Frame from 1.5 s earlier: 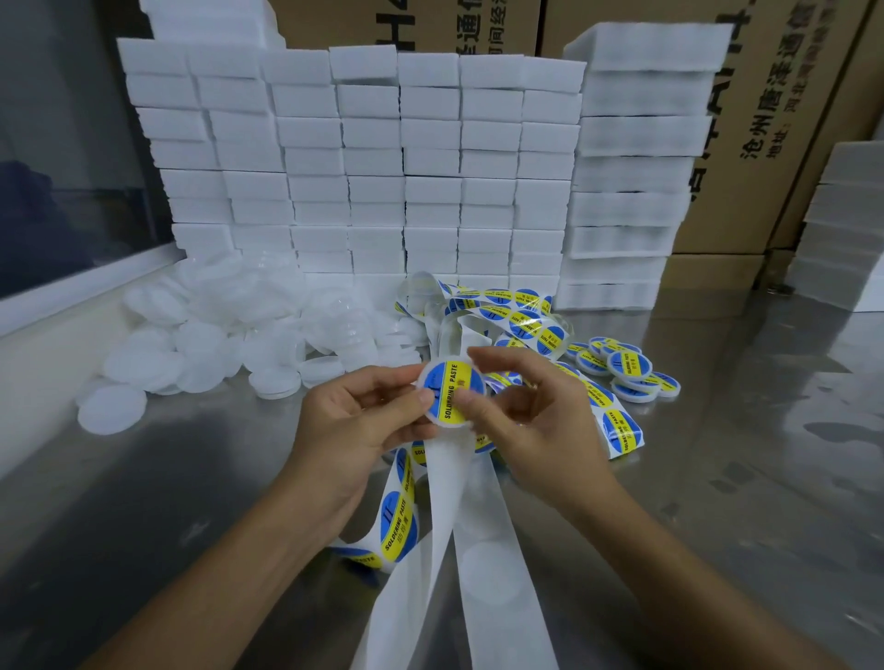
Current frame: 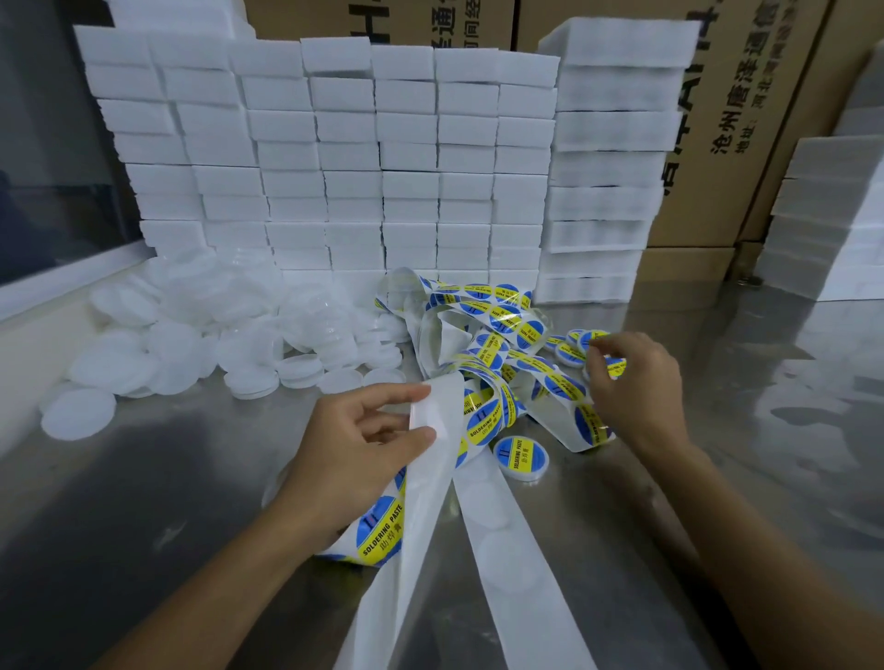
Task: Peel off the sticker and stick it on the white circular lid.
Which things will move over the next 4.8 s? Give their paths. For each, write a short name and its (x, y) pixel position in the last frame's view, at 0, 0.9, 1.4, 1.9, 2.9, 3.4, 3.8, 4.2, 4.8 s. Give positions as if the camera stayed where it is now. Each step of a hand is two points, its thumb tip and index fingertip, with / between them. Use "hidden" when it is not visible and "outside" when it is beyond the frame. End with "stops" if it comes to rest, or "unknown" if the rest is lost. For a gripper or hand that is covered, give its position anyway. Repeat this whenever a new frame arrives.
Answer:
long backing strip of stickers: (435, 421) (439, 436) (420, 428) (411, 432) (429, 420) stops
round blue-yellow sticker: hidden (466, 393) (439, 403) (424, 388) (475, 337) (464, 347) (471, 355) (473, 354) (467, 339)
white round plastic lid: hidden hidden hidden hidden (253, 379) (262, 398) (265, 407) (273, 422) (285, 376)
left hand: (427, 433)/(432, 394) (425, 468)/(469, 425) (419, 414)/(426, 410) (422, 405)/(438, 405) (279, 414)/(260, 364) (271, 415)/(270, 427) (277, 420)/(277, 423) (254, 409)/(256, 385) (259, 361)/(278, 349)
right hand: (596, 352)/(590, 350) (486, 378)/(482, 327) (466, 386)/(471, 388) (434, 411)/(431, 401) (499, 354)/(500, 341) (489, 361)/(487, 348) (490, 362)/(493, 340) (493, 358)/(495, 343) (485, 354)/(484, 354)

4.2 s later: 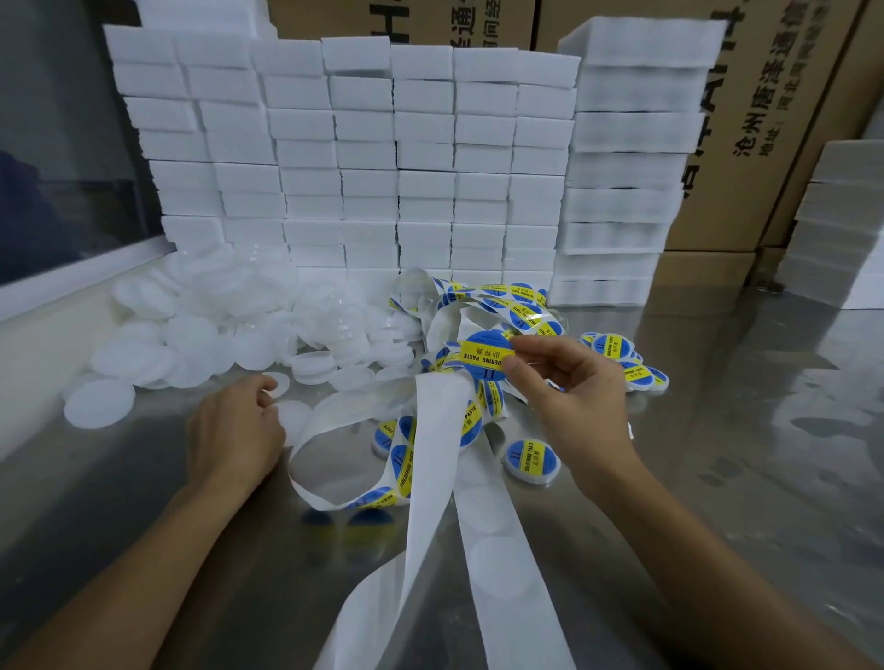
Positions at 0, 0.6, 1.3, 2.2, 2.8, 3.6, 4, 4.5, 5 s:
round blue-yellow sticker: (486, 355) (481, 340) (482, 338) (484, 327) (436, 374) (431, 381) (431, 374) (452, 378) (444, 379)
white round plastic lid: (286, 417) (299, 372) (343, 355) (415, 364) (428, 370) (427, 376) (427, 370) (445, 376) (439, 376)
left hand: (268, 404)/(270, 380) (274, 356)/(293, 345) (318, 343)/(326, 328) (397, 382)/(391, 360) (407, 387)/(397, 369) (409, 393)/(396, 375) (405, 386)/(397, 366) (424, 397)/(422, 361) (418, 391)/(422, 358)
right hand: (506, 359)/(509, 344) (499, 355)/(498, 355) (501, 356)/(497, 355) (501, 348)/(502, 342) (463, 378)/(464, 369) (457, 380)/(449, 388) (463, 373)/(461, 375) (447, 378)/(456, 355) (437, 389)/(450, 345)

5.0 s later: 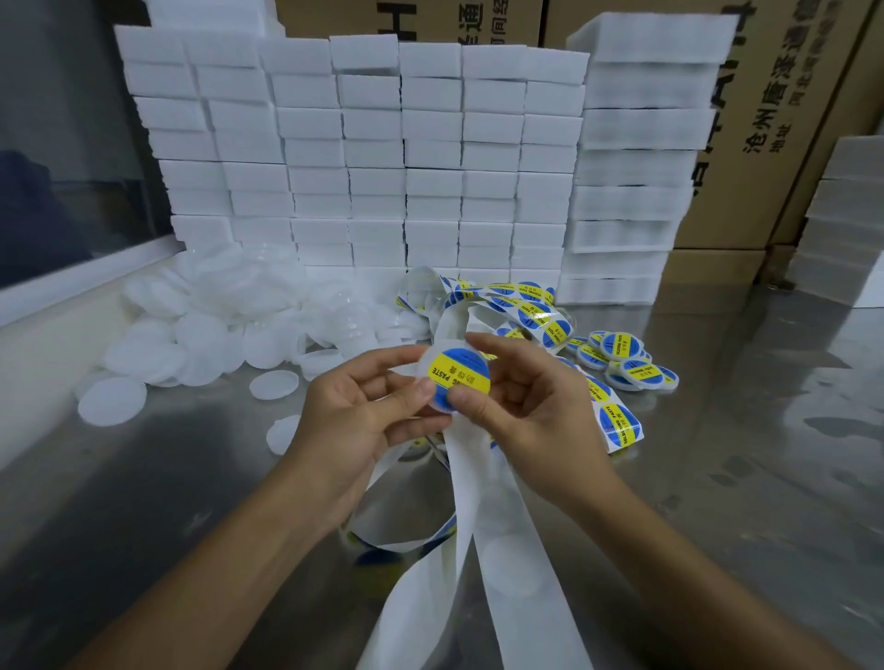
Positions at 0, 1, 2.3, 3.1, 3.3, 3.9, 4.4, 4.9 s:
long backing strip of stickers: (467, 453) (467, 453) (467, 453) (448, 436) (440, 434) (446, 422) (454, 428) (443, 436)
round blue-yellow sticker: (459, 377) (451, 375) (452, 399) hidden hidden (634, 363) stops
white round plastic lid: (453, 374) (447, 370) (456, 400) (632, 364) (623, 362) (634, 364) stops
round blue-yellow sticker: hidden hidden hidden hidden hidden (460, 377) (465, 390) (437, 390)
left hand: (431, 390)/(434, 357) (448, 410)/(434, 334) (423, 380)/(428, 365) (441, 420)/(423, 413) (428, 429)/(424, 405) (428, 436)/(457, 361) (440, 454)/(477, 384) (439, 412)/(435, 374)
right hand: (449, 388)/(462, 344) (458, 392)/(467, 349) (429, 430)/(442, 366) (610, 364)/(625, 364) (614, 365)/(619, 356) (488, 340)/(477, 336) (492, 361)/(501, 294) (450, 403)/(449, 398)

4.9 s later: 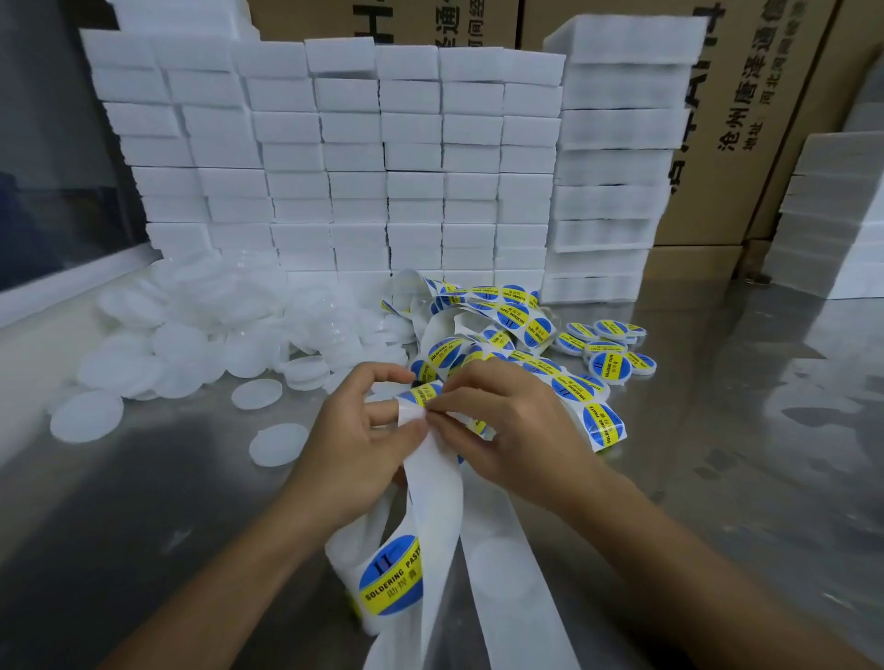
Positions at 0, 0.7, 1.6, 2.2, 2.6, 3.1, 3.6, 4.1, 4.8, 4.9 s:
long backing strip of stickers: (425, 442) (417, 446) (445, 432) stops
round blue-yellow sticker: (421, 395) (422, 401) (506, 356) (513, 330) (455, 316) (467, 317) (467, 330) (425, 369) (439, 377) (434, 370)
white round plastic lid: (279, 443) (279, 443) (287, 436) (336, 367) (420, 380) (429, 377) (406, 366) (420, 372) (436, 375) (430, 370)
left hand: (424, 417)/(419, 379) (417, 427)/(435, 381) (304, 427)/(283, 444) (348, 386)/(336, 345) (426, 407)/(412, 385) (380, 399)/(407, 371) (382, 377)/(384, 363) (398, 387)/(398, 370) (426, 399)/(420, 372) (423, 395)/(409, 370)
right hand: (434, 407)/(434, 403) (440, 408)/(449, 410) (517, 355)/(513, 351) (514, 352)/(525, 345) (435, 388)/(466, 341) (455, 371)/(478, 339) (486, 350)/(483, 348) (452, 380)/(448, 379) (454, 380)/(454, 388) (454, 374)/(464, 377)

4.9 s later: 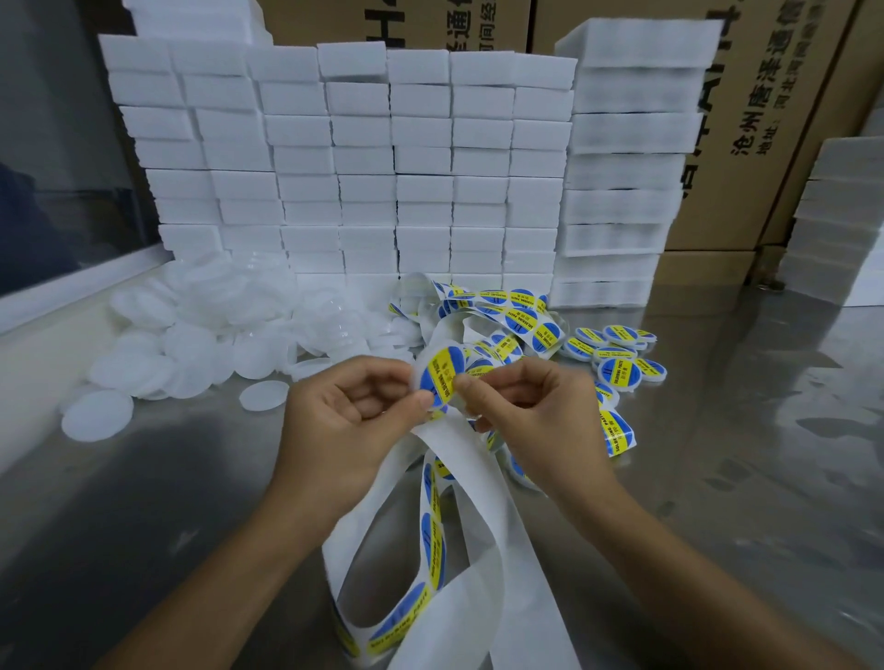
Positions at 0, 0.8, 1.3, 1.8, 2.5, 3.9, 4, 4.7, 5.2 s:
round blue-yellow sticker: (442, 376) (454, 400) (442, 403) (440, 412) (488, 378) (613, 391) stops
white round plastic lid: (438, 376) (451, 401) (441, 404) (438, 412) (485, 378) (613, 393) stops
round blue-yellow sticker: hidden hidden hidden hidden (428, 412) (443, 419) (440, 402) (433, 389) (433, 388)
left hand: (431, 400)/(416, 374) (443, 423)/(451, 374) (418, 402)/(432, 378) (418, 386)/(435, 396) (414, 381)/(425, 401) (426, 442)/(426, 423) (425, 434)/(430, 397) (422, 412)/(411, 376) (430, 423)/(420, 396)
right hand: (461, 379)/(472, 383) (463, 369)/(474, 400) (454, 392)/(458, 386) (443, 402)/(456, 391) (468, 399)/(485, 363) (443, 439)/(447, 398) (449, 431)/(446, 393) (438, 406)/(443, 373) (443, 405)/(445, 403)

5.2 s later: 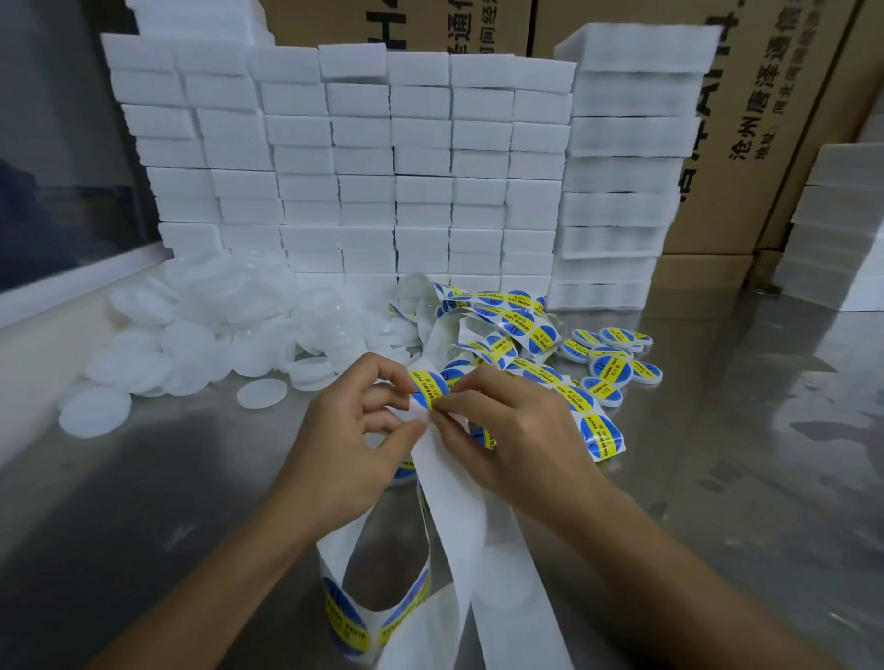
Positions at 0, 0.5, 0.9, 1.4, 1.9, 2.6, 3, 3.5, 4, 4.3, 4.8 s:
long backing strip of stickers: (437, 445) (420, 424) (476, 440) stops
round blue-yellow sticker: (428, 387) (485, 372) (496, 354) (496, 346) (488, 337) (461, 336) (454, 368) (429, 375) (434, 379) (440, 379) (448, 386)
white round plastic lid: (261, 394) (261, 394) (267, 392) (285, 412) (384, 367) (418, 370) (420, 375) (425, 376) (429, 378) (437, 378) (445, 386)
left hand: (425, 422)/(414, 394) (404, 414)/(379, 395) (295, 421)/(268, 379) (285, 419)/(283, 434) (350, 359)/(361, 371) (397, 388)/(395, 377) (397, 395)/(394, 379) (403, 392)/(404, 381) (409, 393)/(407, 379) (425, 402)/(414, 385) (430, 409)/(424, 364)
right hand: (438, 404)/(440, 402) (510, 374)/(509, 392) (524, 358)/(520, 353) (516, 357)/(522, 344) (502, 353)/(507, 352) (474, 364)/(477, 359) (464, 377)/(459, 380) (459, 379)/(454, 383) (460, 382)/(458, 384) (458, 380)/(464, 387) (467, 367)/(455, 361)

